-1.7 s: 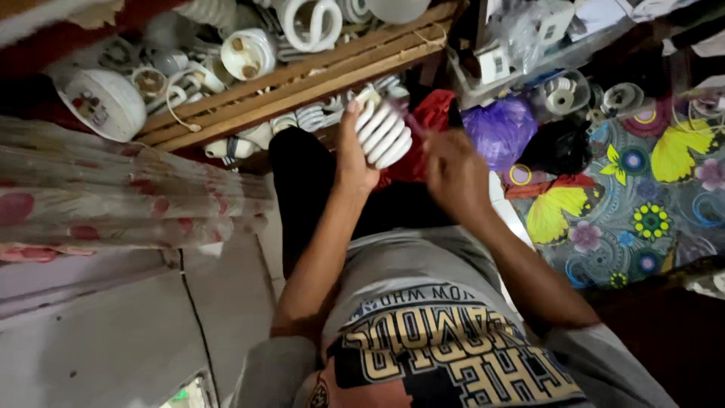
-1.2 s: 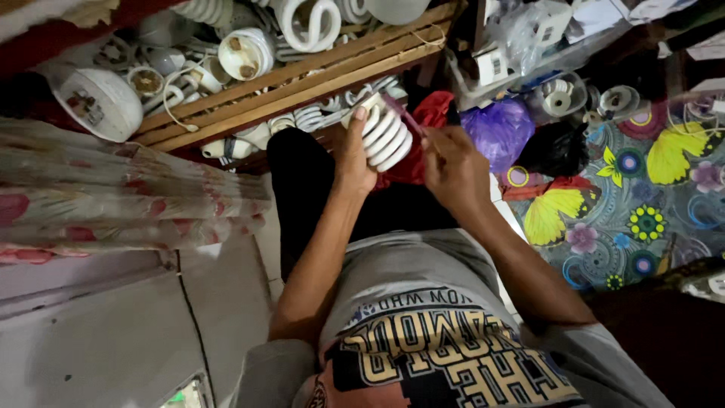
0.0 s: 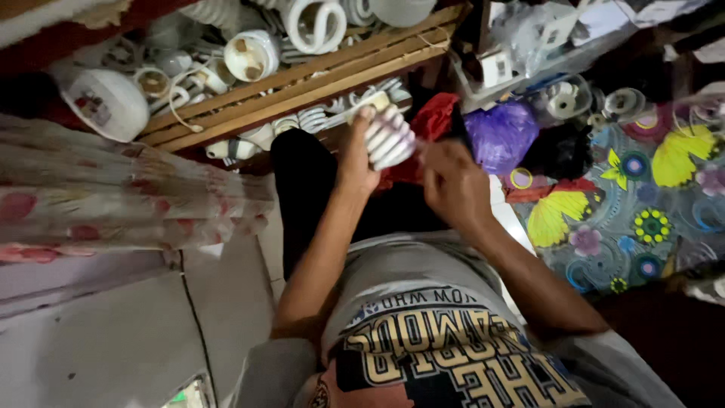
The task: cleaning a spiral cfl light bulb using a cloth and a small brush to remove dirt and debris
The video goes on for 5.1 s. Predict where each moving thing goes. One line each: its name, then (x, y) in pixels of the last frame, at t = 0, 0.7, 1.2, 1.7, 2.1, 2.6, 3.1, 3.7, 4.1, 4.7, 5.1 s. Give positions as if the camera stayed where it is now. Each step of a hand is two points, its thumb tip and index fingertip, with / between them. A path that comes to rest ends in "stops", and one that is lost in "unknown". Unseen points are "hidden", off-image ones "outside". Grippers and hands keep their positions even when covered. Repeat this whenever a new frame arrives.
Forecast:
white spiral CFL bulb: (386, 133) (380, 134) (381, 128) (374, 127) (373, 125) (370, 122) (371, 121) (376, 130) stops
small pink toothbrush: (417, 143) (416, 136) (416, 134) (397, 153) (408, 147) (401, 155) (417, 135) (403, 144) (417, 126) (411, 134) (409, 138)
left hand: (371, 88)/(377, 114) (364, 95)/(373, 111) (361, 96)/(372, 107) (346, 92)/(365, 104) (346, 92)/(361, 103) (348, 91)/(371, 100) (341, 87)/(365, 95) (356, 95)/(380, 105) (367, 99)/(380, 107) (366, 96)/(380, 107) (372, 99)/(380, 110)
right hand: (427, 155)/(422, 143) (421, 157)/(418, 147) (418, 162)/(414, 157) (410, 167)/(404, 156) (414, 171)/(406, 156) (425, 170)/(416, 161) (420, 156)/(419, 144) (417, 161)/(414, 152) (421, 150)/(413, 133) (424, 155)/(414, 140) (420, 164)/(410, 149)

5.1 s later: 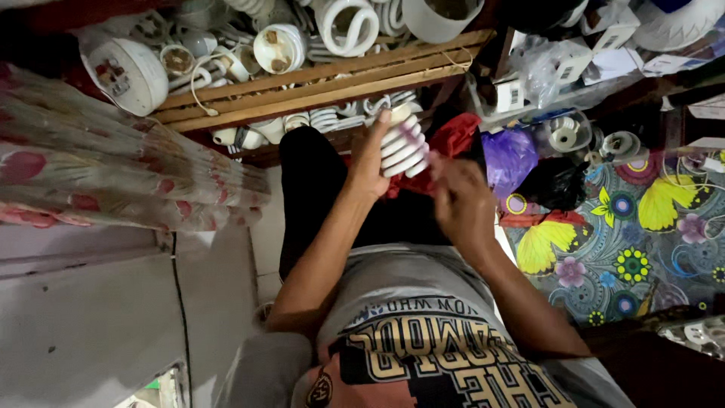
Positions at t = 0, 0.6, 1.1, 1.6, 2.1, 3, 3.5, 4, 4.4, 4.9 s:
small pink toothbrush: (428, 153) (426, 161) (426, 161) (439, 150) (424, 160) (444, 148) (417, 166) (443, 148) (431, 155) (439, 154)
left hand: (397, 110)/(402, 122) (392, 104)/(400, 126) (391, 109)/(400, 125) (387, 107)/(402, 122) (395, 102)/(401, 128) (398, 99)/(389, 136) (405, 91)/(394, 129) (395, 100)/(395, 131) (392, 97)/(401, 119) (391, 98)/(397, 124)
right hand: (435, 179)/(428, 163) (434, 180)/(422, 164) (440, 181)/(431, 174) (448, 175)/(440, 157) (438, 181)/(429, 161) (456, 172)/(447, 153) (436, 181)/(427, 169) (449, 171)/(445, 160) (439, 176)/(432, 160) (445, 171)/(439, 156)

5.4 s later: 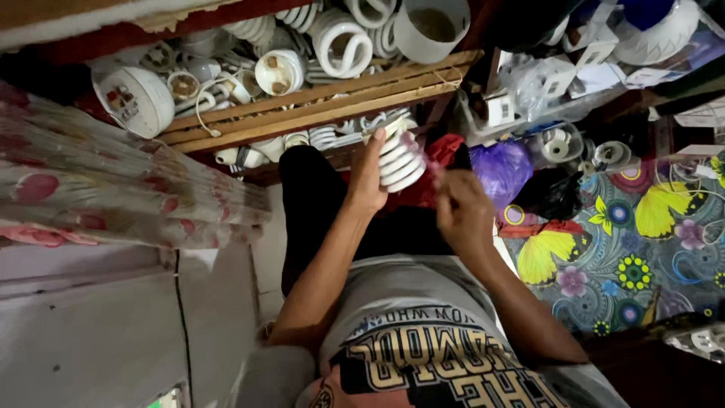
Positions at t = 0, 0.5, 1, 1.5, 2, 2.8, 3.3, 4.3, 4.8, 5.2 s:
small pink toothbrush: (432, 165) (425, 162) (429, 163) (413, 175) (421, 167) (422, 158) (429, 153) (429, 155) (420, 163) (421, 160)
left hand: (387, 124)/(391, 131) (375, 108)/(382, 128) (368, 102)/(383, 122) (368, 109)/(388, 122) (373, 113)/(386, 124) (379, 116)/(386, 130) (385, 117)/(391, 133) (390, 120)/(395, 135) (391, 121)/(397, 134) (397, 118)/(407, 136)
right hand: (437, 184)/(428, 169) (438, 182)/(429, 176) (434, 182)/(428, 178) (430, 190)/(422, 184) (433, 181)/(425, 167) (434, 177)/(423, 164) (437, 172)/(432, 165) (438, 172)/(431, 163) (431, 174)/(425, 163) (433, 163)/(429, 154)

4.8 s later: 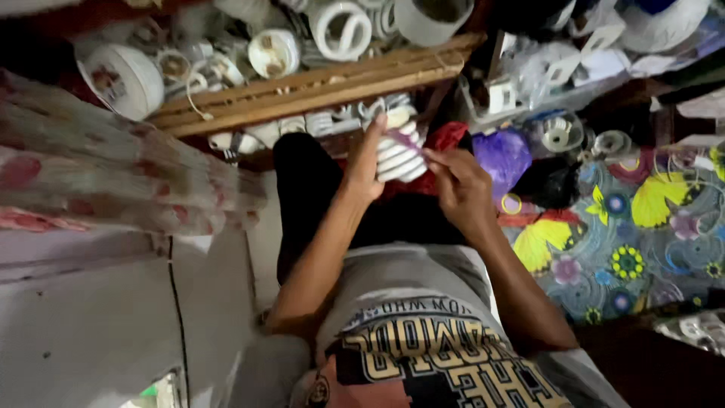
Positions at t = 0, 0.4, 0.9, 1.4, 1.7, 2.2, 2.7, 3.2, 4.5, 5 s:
small pink toothbrush: (421, 151) (422, 148) (444, 138) (434, 146) (450, 140) (431, 150) (423, 154) (443, 147) (438, 154) (413, 166)
left hand: (392, 107)/(398, 120) (398, 104)/(408, 122) (397, 106)/(404, 131) (400, 116)/(411, 131) (396, 113)/(404, 130) (393, 112)/(412, 128) (399, 111)/(408, 129) (401, 109)/(406, 129) (378, 106)/(382, 117) (368, 103)/(388, 115)
right hand: (432, 163)/(427, 151) (435, 152)/(430, 142) (452, 147)/(448, 136) (444, 156)/(441, 149) (456, 150)/(451, 142) (442, 155)/(438, 146) (438, 161)/(433, 153) (450, 159)/(445, 153) (445, 171)/(439, 167) (436, 178)/(429, 170)

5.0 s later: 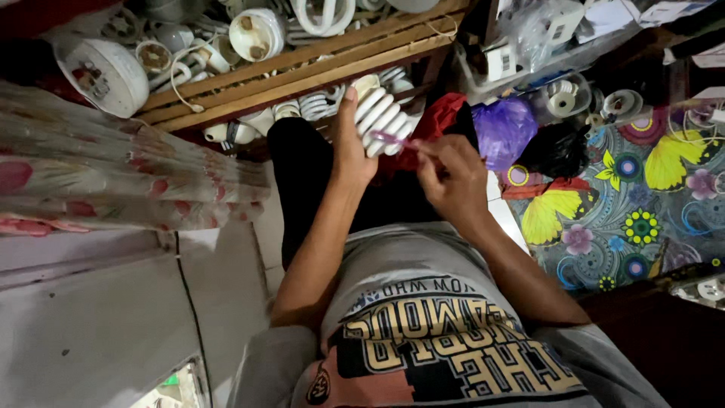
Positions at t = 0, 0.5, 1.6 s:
white spiral CFL bulb: (378, 117) (376, 120) (385, 130)
small pink toothbrush: (406, 143) (407, 132) (424, 121)
left hand: (354, 80)/(377, 91) (349, 84)/(377, 90) (376, 97)/(378, 96)
right hand: (430, 153)/(422, 146) (424, 144)/(417, 135) (433, 131)/(428, 122)

